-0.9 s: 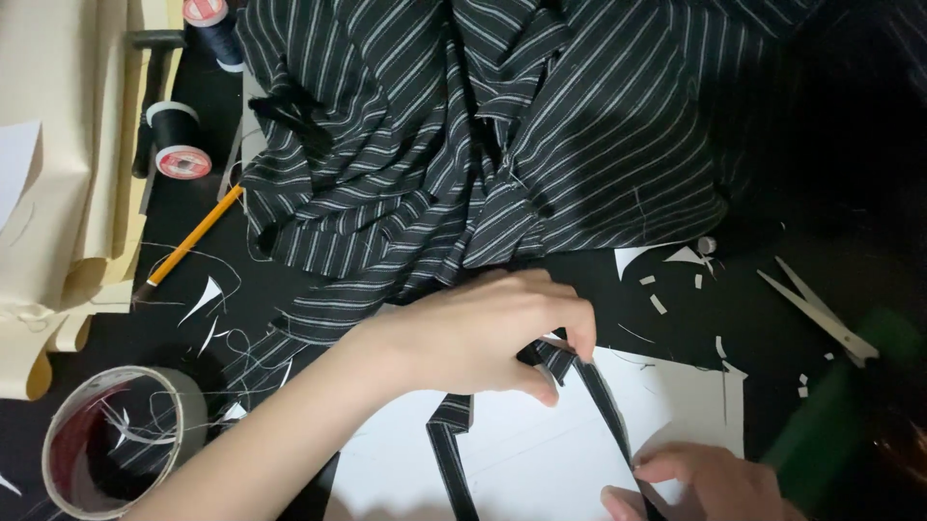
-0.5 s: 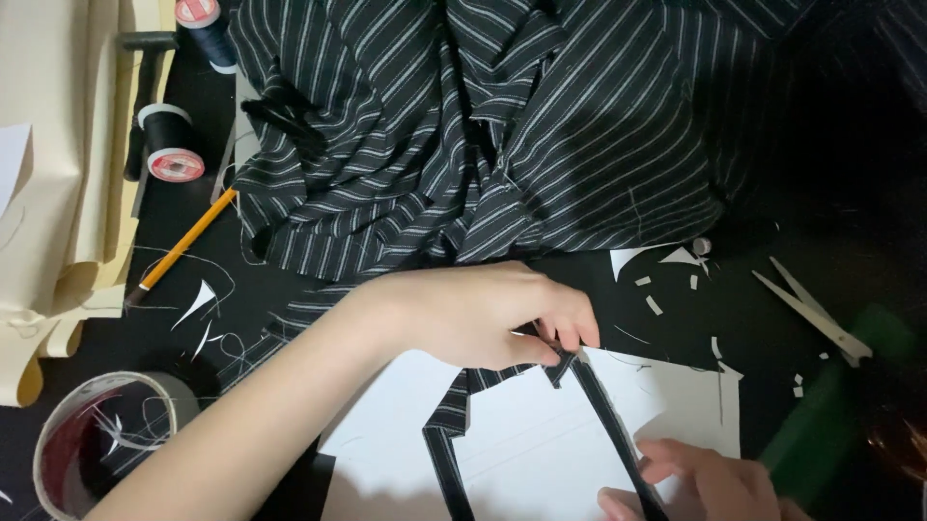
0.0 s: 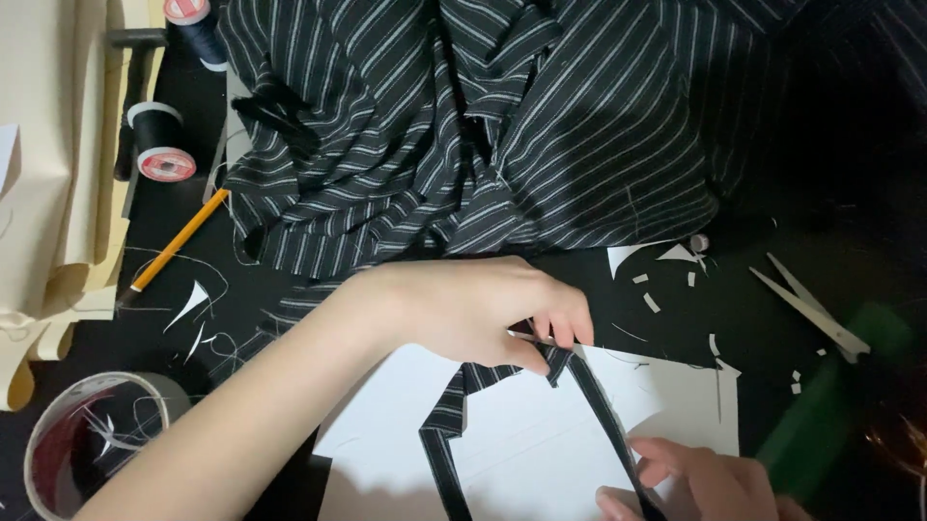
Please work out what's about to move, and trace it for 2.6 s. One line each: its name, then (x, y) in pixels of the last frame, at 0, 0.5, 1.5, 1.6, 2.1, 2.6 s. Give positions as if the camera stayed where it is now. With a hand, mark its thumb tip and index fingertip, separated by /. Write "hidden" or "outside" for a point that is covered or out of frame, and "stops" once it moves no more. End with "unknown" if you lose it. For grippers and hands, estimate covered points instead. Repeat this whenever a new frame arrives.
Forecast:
left hand: (536, 370)/(581, 356) (554, 359)/(574, 356) (540, 374)/(566, 359) (545, 384)/(570, 359) (524, 385)/(546, 370) (513, 366)/(568, 345)
right hand: (611, 496)/(637, 445) (602, 489)/(636, 445) (591, 487)/(621, 438) (582, 493)/(613, 439) (578, 489)/(604, 427) (578, 497)/(598, 430)

